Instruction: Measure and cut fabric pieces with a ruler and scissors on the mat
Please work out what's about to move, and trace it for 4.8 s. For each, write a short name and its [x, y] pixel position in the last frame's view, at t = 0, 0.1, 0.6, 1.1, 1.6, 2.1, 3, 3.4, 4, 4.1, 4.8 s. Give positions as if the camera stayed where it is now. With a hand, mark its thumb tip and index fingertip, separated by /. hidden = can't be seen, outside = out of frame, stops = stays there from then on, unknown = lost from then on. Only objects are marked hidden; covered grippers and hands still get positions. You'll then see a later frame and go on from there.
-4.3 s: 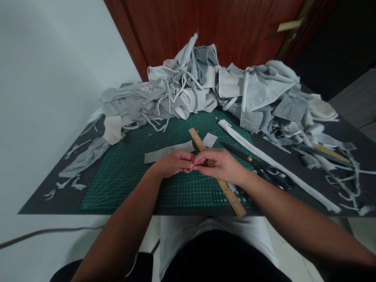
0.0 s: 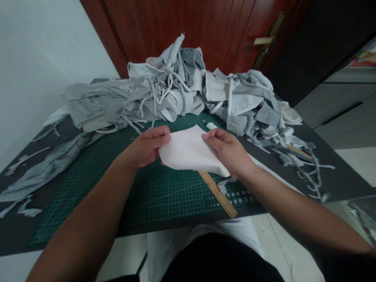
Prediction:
wooden ruler: [209, 180] [209, 180] [202, 171] [203, 167] [206, 167] [213, 172] [198, 179] stops
white fabric square: [191, 150] [184, 156] [166, 170] [175, 171] [182, 164] stops
left hand: [170, 139]/[164, 141] [159, 137]/[154, 135] [150, 139]/[150, 137] [173, 161]/[172, 156] [187, 175]/[183, 159] [196, 175]/[191, 158] [190, 169]/[189, 155] [193, 167]/[193, 153] stops
right hand: [203, 134]/[208, 140] [200, 135]/[203, 140] [198, 182]/[203, 174] [206, 192]/[209, 186] [217, 178]/[222, 175] [218, 182]/[220, 179] [203, 178]/[203, 175] [200, 180]/[195, 164] [196, 119]/[192, 118] [190, 121]/[186, 119] [188, 124]/[183, 126]

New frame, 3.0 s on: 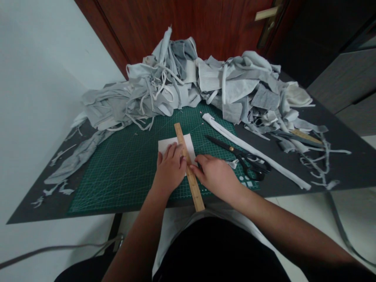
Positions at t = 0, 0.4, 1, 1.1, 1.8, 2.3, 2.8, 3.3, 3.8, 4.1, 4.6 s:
tiny piece of marking chalk: [201, 112] [201, 112] [201, 112] [201, 112] [201, 112] [201, 112] [201, 112] [198, 110] [195, 108] [192, 106] [182, 143]
right hand: [193, 166]/[195, 163] [192, 168]/[188, 153] [190, 111]/[187, 110] [185, 113]/[182, 111] [183, 116]/[180, 119] [206, 124]/[200, 124] [207, 153]/[201, 141] [200, 111]/[199, 112] [201, 113]/[198, 114] [193, 111]/[191, 109] [182, 144]/[180, 143]

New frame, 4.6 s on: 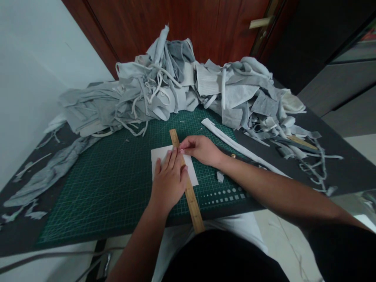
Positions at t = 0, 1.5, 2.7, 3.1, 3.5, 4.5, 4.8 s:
right hand: [182, 152]/[180, 151] [185, 157]/[182, 156] [187, 155]/[184, 156] [187, 155]/[182, 154] [186, 157]/[183, 158] stops

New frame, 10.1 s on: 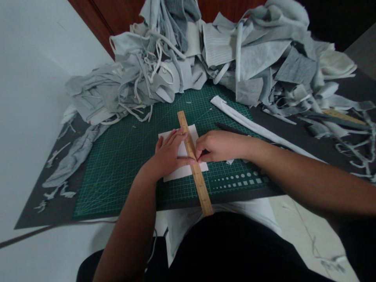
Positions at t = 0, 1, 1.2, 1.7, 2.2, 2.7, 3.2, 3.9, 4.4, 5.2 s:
right hand: [200, 160]/[197, 163] [202, 168]/[199, 168] [201, 167]/[199, 166] [204, 170]/[205, 173] [201, 165]/[200, 166] [199, 157]/[197, 159] [197, 149]/[194, 151] [194, 141]/[193, 142] [193, 136]/[190, 136] [191, 132]/[190, 131]

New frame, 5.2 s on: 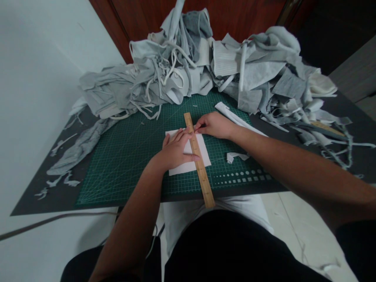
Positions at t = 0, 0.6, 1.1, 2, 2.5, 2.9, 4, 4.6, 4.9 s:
wooden ruler: [199, 160] [199, 160] [199, 160] [199, 160] [199, 160] [198, 161] [185, 161] stops
right hand: [196, 132]/[195, 131] [197, 132]/[196, 133] [196, 134]/[197, 135] [194, 124]/[193, 125] [193, 124]/[192, 123] [197, 117]/[197, 117] [243, 116]/[242, 116] [233, 115]/[231, 113] [233, 116]/[231, 113]

